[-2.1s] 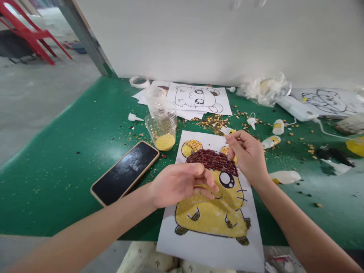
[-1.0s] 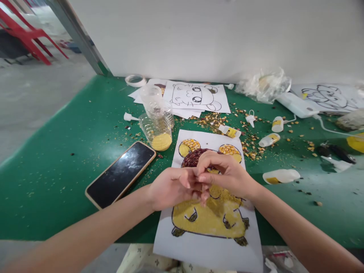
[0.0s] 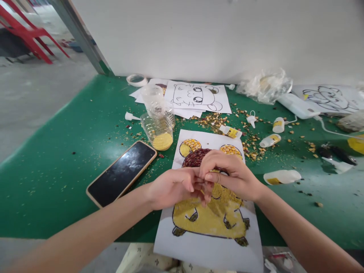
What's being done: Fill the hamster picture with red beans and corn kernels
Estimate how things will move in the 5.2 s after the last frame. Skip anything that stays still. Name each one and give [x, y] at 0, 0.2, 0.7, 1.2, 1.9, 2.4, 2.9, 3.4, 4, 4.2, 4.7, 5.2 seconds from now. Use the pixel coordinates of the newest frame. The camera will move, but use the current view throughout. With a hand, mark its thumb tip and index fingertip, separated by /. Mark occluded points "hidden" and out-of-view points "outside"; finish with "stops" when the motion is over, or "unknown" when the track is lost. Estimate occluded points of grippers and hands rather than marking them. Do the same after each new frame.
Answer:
left hand: [191, 191]/[210, 186] [193, 193]/[209, 190] [195, 200]/[212, 189] [191, 188]/[190, 180] [189, 195]/[199, 188] [192, 200]/[204, 193] [191, 201]/[204, 192] [192, 202]/[202, 190] [193, 204]/[201, 190] [192, 203]/[201, 190] [191, 201]/[204, 192] [191, 197]/[204, 186]
right hand: [205, 175]/[206, 182] [205, 176]/[206, 184] [208, 166]/[211, 176] [227, 141]/[222, 140] [204, 177]/[199, 180] [204, 181]/[204, 182] [205, 182]/[204, 184] [207, 182]/[204, 185] [206, 182]/[205, 185] [207, 182]/[206, 186] [210, 175]/[202, 179] [205, 175]/[201, 181]

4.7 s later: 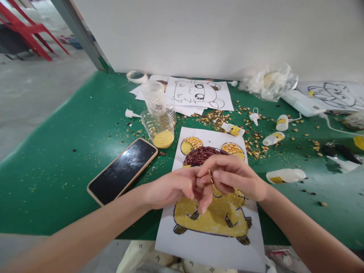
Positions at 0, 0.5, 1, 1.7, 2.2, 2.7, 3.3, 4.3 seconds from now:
left hand: [193, 200]/[206, 191] [193, 195]/[206, 184] [195, 196]/[206, 183] [194, 195]/[206, 185] [192, 193]/[208, 186] [209, 171]/[209, 177] [202, 165]/[203, 166] [207, 169]/[210, 161]
right hand: [212, 174]/[204, 178] [208, 174]/[204, 179] [209, 168]/[207, 175] [208, 175]/[204, 180] [209, 170]/[207, 178] [243, 127]/[242, 143] [221, 147]/[217, 144] [212, 160]/[210, 162]

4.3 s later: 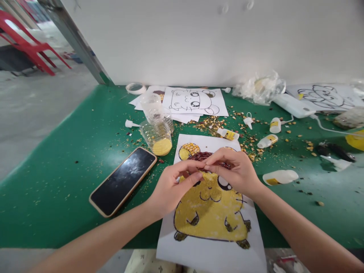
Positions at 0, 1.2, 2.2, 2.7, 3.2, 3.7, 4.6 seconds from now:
left hand: [203, 174]/[206, 167] [183, 161]/[213, 159] [183, 169]/[212, 162] [183, 167]/[210, 159] [184, 170]/[176, 181] [186, 172]/[184, 180] [193, 183]/[206, 199]
right hand: [207, 166]/[206, 168] [218, 152]/[213, 152] [208, 161]/[207, 167] [209, 162]/[208, 166] [226, 143]/[225, 145] [239, 134]/[229, 131] [211, 181]/[202, 189]

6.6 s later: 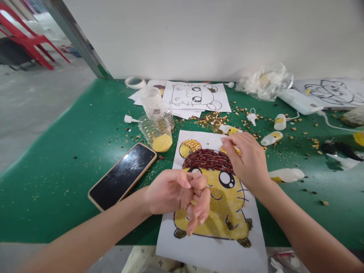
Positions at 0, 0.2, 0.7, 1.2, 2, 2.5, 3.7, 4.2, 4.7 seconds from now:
left hand: [189, 185]/[191, 187] [189, 184]/[192, 185] [187, 178]/[196, 178] [187, 182]/[200, 178] [187, 181]/[196, 174] [186, 176]/[209, 157] [186, 170]/[207, 147] [201, 175]/[213, 182] [202, 173]/[204, 180]
right hand: [225, 141]/[227, 150] [231, 136]/[228, 135] [211, 167]/[205, 170] [209, 166]/[210, 173] [211, 163]/[211, 170] [239, 138]/[234, 154] [232, 139]/[227, 148] [231, 139]/[223, 140] [206, 176]/[202, 174]

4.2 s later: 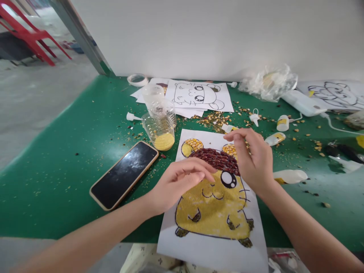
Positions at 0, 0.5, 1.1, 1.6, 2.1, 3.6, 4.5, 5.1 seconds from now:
left hand: [205, 174]/[217, 182] [205, 172]/[207, 180] [203, 166]/[210, 169] [205, 170]/[204, 180] [207, 172]/[203, 181] [194, 179]/[214, 171] [195, 182]/[215, 172] [194, 182]/[217, 169]
right hand: [235, 139]/[227, 139] [209, 175]/[205, 174] [216, 149]/[222, 160] [212, 170]/[207, 172] [211, 169]/[211, 175] [218, 179]/[217, 174] [222, 177]/[214, 181] [219, 175]/[219, 180]

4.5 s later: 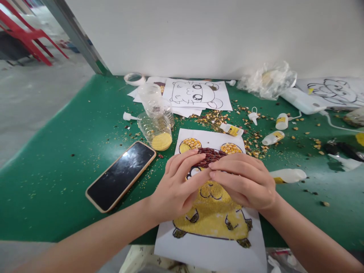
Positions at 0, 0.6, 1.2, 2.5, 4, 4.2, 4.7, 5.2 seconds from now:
left hand: [192, 183]/[213, 172] [192, 182]/[214, 169] [193, 187]/[219, 191] [197, 187]/[221, 175] [194, 203]/[222, 185] [194, 204]/[221, 185] [194, 204]/[221, 185] [194, 197]/[220, 176]
right hand: [219, 178]/[211, 182] [216, 175]/[216, 181] [218, 184]/[214, 193] [226, 179]/[213, 173] [216, 181]/[212, 177] [216, 180]/[210, 176] [215, 180]/[210, 176] [215, 171]/[206, 169]

